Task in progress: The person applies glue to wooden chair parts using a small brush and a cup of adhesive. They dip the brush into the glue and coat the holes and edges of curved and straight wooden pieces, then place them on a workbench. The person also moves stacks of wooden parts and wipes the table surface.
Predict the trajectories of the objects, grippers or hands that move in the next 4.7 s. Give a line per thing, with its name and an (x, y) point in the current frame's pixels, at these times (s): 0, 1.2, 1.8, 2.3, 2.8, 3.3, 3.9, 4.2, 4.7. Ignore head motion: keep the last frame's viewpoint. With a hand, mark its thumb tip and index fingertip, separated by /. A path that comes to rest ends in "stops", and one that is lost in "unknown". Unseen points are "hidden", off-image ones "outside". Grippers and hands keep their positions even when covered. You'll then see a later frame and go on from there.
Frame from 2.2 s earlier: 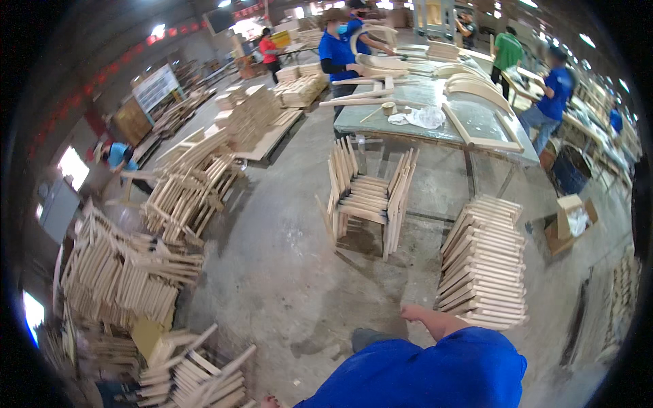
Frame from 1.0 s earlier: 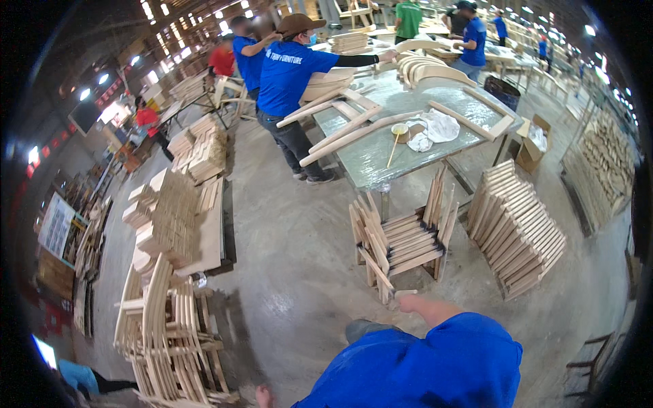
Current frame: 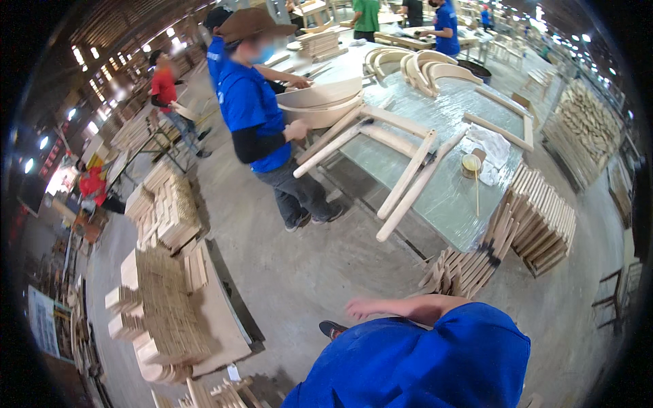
wooden chair frame: (383, 151) (379, 140) (384, 142) (368, 140) (376, 144) (375, 145) (375, 142) (379, 139) (431, 72)
left hand: (300, 370)/(302, 372) (309, 162)/(309, 156) (323, 170)/(320, 167) (303, 163)/(302, 160) (313, 165)/(309, 164) (313, 165)/(310, 161) (313, 165)/(310, 162) (312, 162)/(308, 157) (337, 108)/(334, 100)
right hand: (348, 310)/(345, 309) (392, 206)/(417, 198) (394, 208)/(418, 199) (371, 208)/(393, 196) (377, 209)/(400, 198) (373, 207)/(395, 195) (373, 204)/(396, 193) (379, 208)/(401, 195) (436, 195)/(465, 185)

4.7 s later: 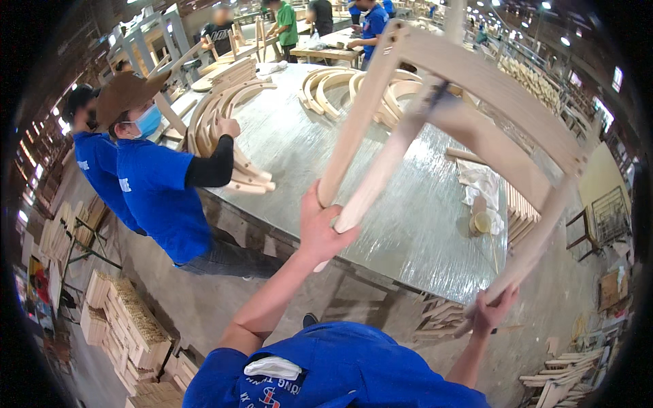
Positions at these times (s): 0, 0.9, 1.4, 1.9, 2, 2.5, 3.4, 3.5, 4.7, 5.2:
wooden chair frame: (464, 143) (431, 177) (256, 169) (243, 156) (247, 162) (246, 141) stops
left hand: (354, 229)/(343, 214) (333, 247)/(324, 234) (209, 221)/(203, 221) (196, 176)/(193, 172) (192, 172)/(191, 164) (283, 134)/(286, 122) unknown
right hand: (482, 295)/(512, 282) (460, 303)/(484, 282) (294, 208)/(303, 187) (248, 202)/(255, 186) (271, 212)/(274, 191) (480, 329)/(506, 332) (435, 349)/(439, 349) (421, 345)/(425, 344) (467, 322)/(475, 319) (452, 343)/(461, 342)

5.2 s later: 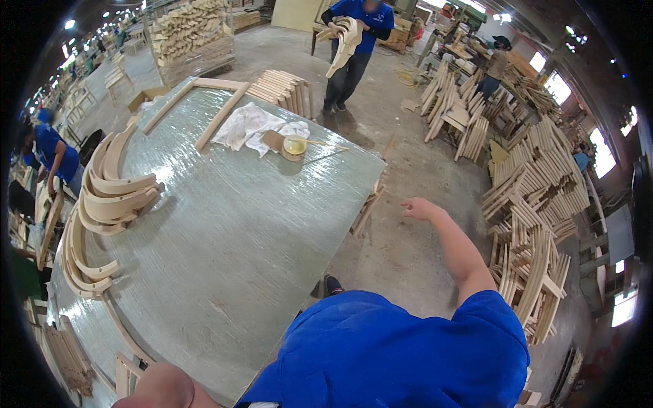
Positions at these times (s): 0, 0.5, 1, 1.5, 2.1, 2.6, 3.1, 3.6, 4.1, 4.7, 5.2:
stack of curved wooden backrests: (345, 43) (345, 43) (345, 43) (426, 170) (267, 261) (214, 260) (203, 232) (201, 220) (207, 229) (234, 232) (222, 237)
right hand: (404, 215)/(402, 204) (430, 183)/(426, 178) (476, 130)/(455, 133) (466, 172)/(444, 164) (310, 218)/(290, 233) (220, 232)/(217, 223) (254, 183)/(247, 172) (218, 162)/(225, 154) (255, 188)/(262, 176) (303, 178)/(306, 174) (327, 188)/(323, 183)

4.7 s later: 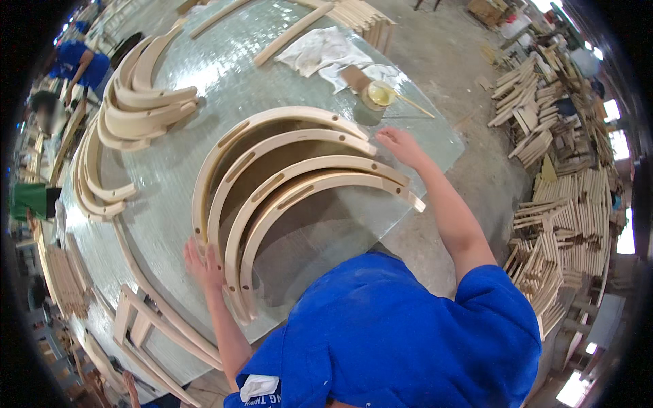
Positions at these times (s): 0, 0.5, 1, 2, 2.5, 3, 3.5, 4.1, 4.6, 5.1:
stack of curved wooden backrests: (278, 168) (258, 172) stops
glue cup with cardboard flap: (379, 95) (379, 95) (379, 95) (324, 147) (252, 291) (222, 295) (224, 315) (226, 318) (213, 302) (198, 311)
thin wooden glue brush: (410, 103) (410, 103) (403, 105) (415, 106) (272, 248) (230, 257) (175, 220) (171, 221) (171, 218) (178, 265)
left hand: (212, 246)/(189, 238) (246, 268)/(220, 248) (330, 75)/(324, 75) (289, 152)/(293, 146) (231, 301)/(233, 283) (211, 307)/(215, 288) (222, 330)/(220, 313) (224, 334)/(221, 317) (210, 320)/(209, 305) (192, 324)/(191, 312)
right hand: (379, 135)/(380, 129) (402, 155)/(397, 146) (407, 102)/(397, 103) (399, 114)/(398, 112) (269, 236)/(270, 237) (228, 235)/(236, 244) (182, 229)/(185, 220) (179, 226)/(182, 219) (176, 227)/(181, 220) (174, 275)/(185, 266)

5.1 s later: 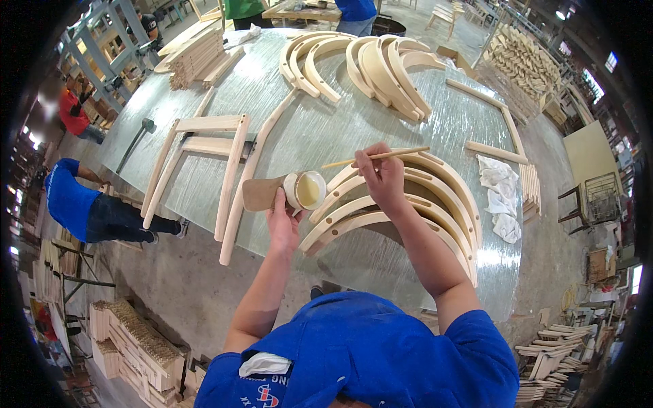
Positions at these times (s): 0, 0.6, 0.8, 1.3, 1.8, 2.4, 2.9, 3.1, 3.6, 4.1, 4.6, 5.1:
glue cup with cardboard flap: (305, 190) (305, 185) (317, 180) (279, 206) (276, 210) (291, 204) (302, 206) (289, 213) (280, 242) (281, 249) (301, 244) (311, 237)
thin wooden glue brush: (375, 157) (354, 176) (354, 179) (352, 176) (347, 173) (329, 187) (335, 205) (370, 194) (341, 200) (335, 197) (335, 225) (341, 229)
left hand: (282, 190)/(288, 185) (283, 187)/(292, 181) (293, 181)/(302, 177) (260, 211)/(265, 207) (256, 215)/(262, 210) (266, 208)/(272, 200) (275, 210)/(284, 201) (266, 218)/(273, 210) (258, 253)/(262, 245) (260, 261)/(263, 253) (277, 255)/(280, 245) (285, 249)/(288, 240)
right hand: (355, 156)/(363, 164) (359, 171)/(358, 171) (358, 169)/(357, 176) (344, 180)/(352, 181) (339, 179)/(347, 180) (328, 181)/(333, 187) (342, 194)/(342, 202) (363, 187)/(365, 197) (332, 206)/(342, 204) (329, 201)/(337, 197) (333, 218)/(339, 220) (347, 214)/(349, 219)

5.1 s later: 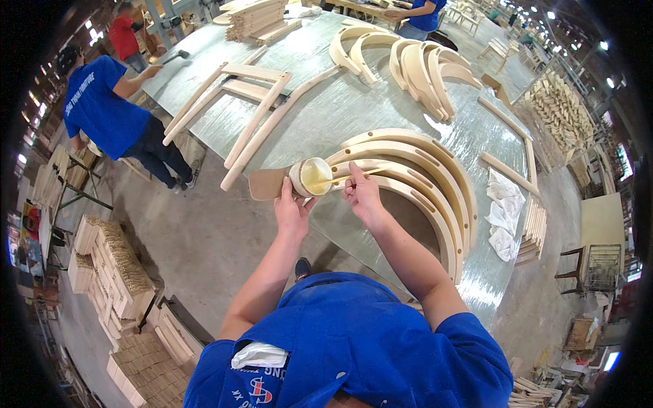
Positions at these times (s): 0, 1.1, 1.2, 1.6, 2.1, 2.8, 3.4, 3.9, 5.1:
glue cup with cardboard flap: (311, 177) (286, 200) (286, 201) (285, 209) (258, 247) (331, 195) (445, 197) (434, 196) (451, 196)
thin wooden glue brush: (341, 178) (346, 164) (345, 165) (346, 158) (281, 204) (377, 173) (472, 220) (497, 220) (499, 210)
left hand: (285, 180)/(290, 176) (264, 204)/(271, 200) (263, 206)/(271, 202) (261, 218)/(265, 213) (238, 259)/(244, 247) (306, 200)/(310, 188) (429, 182)/(436, 186) (421, 181)/(427, 186) (440, 180)/(438, 180)
right hand: (350, 166)/(350, 172) (336, 169)/(344, 169) (335, 168)/(344, 168) (337, 161)/(345, 164) (272, 201)/(281, 205) (378, 166)/(380, 173) (484, 219)/(478, 225) (491, 214)/(492, 220) (493, 203)/(491, 212)

